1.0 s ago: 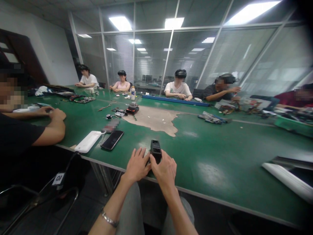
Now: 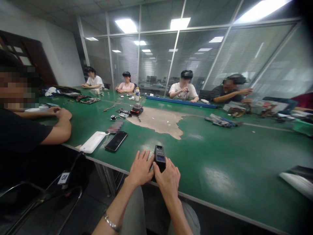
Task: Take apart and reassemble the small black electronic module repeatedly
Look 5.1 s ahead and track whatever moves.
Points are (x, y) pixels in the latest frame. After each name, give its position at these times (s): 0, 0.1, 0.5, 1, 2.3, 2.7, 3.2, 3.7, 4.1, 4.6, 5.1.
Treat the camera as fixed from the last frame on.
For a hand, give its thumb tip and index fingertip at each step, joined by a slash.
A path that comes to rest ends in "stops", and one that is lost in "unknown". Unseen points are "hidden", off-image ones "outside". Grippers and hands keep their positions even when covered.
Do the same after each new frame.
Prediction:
black plastic module casing: (160, 157) (160, 157) (173, 151) (179, 162) (162, 152) (161, 157) (161, 157) (168, 150) (177, 159) stops
right hand: (156, 163)/(164, 157) (157, 162)/(164, 157) (170, 158)/(176, 153) (177, 168)/(185, 163) (159, 156)/(164, 154) (157, 162)/(164, 157) (156, 163)/(167, 157) (164, 157)/(169, 152) (173, 165)/(180, 160) (171, 167)/(187, 161) (174, 167)/(182, 163)

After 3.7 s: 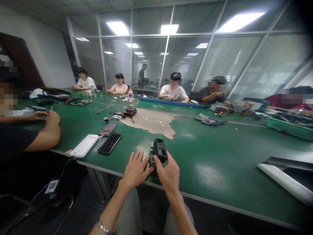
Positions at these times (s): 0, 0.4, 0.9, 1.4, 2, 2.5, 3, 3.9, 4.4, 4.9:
black plastic module casing: (160, 149) (169, 158) (169, 160) (169, 160) (157, 152) (155, 156) (154, 157) (170, 157) (168, 160) (168, 160)
right hand: (157, 157)/(162, 151) (166, 164)/(172, 159) (164, 166)/(179, 159) (166, 166)/(174, 161) (154, 157)/(157, 153) (152, 162)/(158, 155) (150, 163)/(159, 155) (168, 162)/(173, 156) (165, 167)/(175, 159) (165, 167)/(175, 159)

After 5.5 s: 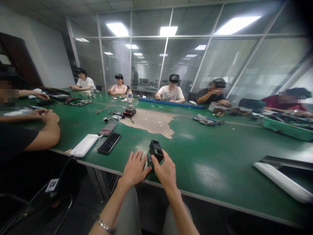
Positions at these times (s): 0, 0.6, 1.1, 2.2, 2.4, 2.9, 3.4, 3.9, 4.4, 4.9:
black plastic module casing: (156, 150) (152, 156) (153, 156) (165, 158) (165, 159) (165, 159) (160, 150) (154, 152) (153, 156) (153, 156)
right hand: (155, 156)/(159, 150) (151, 163)/(156, 155) (149, 162)/(156, 155) (163, 163)/(169, 158) (162, 165)/(172, 158) (162, 166)/(172, 158) (159, 157)/(163, 151) (152, 156)/(155, 153) (151, 163)/(157, 155) (150, 162)/(155, 155)

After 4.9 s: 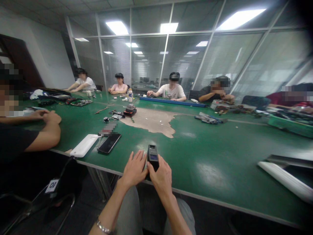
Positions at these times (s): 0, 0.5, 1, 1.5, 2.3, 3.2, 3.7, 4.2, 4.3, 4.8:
black plastic module casing: (153, 156) (160, 146) (167, 158) (167, 159) (155, 149) (153, 156) (153, 156) (165, 147) (169, 150) (168, 158)
right hand: (149, 162)/(155, 155) (158, 154)/(164, 146) (166, 163)/(171, 156) (163, 165)/(174, 157) (153, 154)/(156, 149) (149, 163)/(158, 153) (150, 162)/(154, 157) (161, 155)/(168, 147) (166, 157)/(172, 150) (166, 163)/(173, 158)

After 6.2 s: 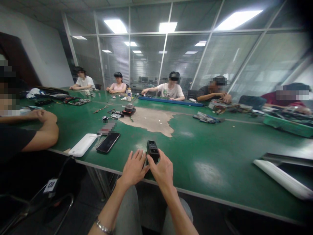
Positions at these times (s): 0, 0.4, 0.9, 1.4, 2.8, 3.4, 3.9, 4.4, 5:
black plastic module casing: (153, 150) (152, 155) (152, 155) (153, 152) (166, 158) (155, 149) (152, 152) (152, 157) (151, 155)
right hand: (151, 155)/(155, 150) (150, 161)/(155, 154) (149, 162)/(156, 153) (150, 158)/(154, 152) (162, 164)/(172, 156) (153, 155)/(157, 149) (150, 159)/(154, 153) (150, 164)/(156, 155) (149, 160)/(152, 155)

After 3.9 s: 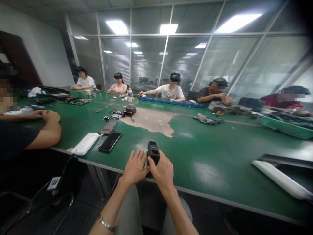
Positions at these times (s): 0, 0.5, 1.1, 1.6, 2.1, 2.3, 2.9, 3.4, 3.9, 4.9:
black plastic module casing: (154, 151) (153, 156) (152, 154) (166, 153) (166, 157) (167, 157) (167, 157) (160, 147) (153, 149) (152, 153)
right hand: (152, 158)/(156, 152) (151, 163)/(158, 154) (151, 159)/(154, 154) (164, 158)/(169, 152) (164, 163)/(172, 157) (163, 163)/(176, 155) (165, 163)/(172, 157) (159, 152)/(164, 148) (151, 154)/(157, 149) (150, 159)/(154, 153)

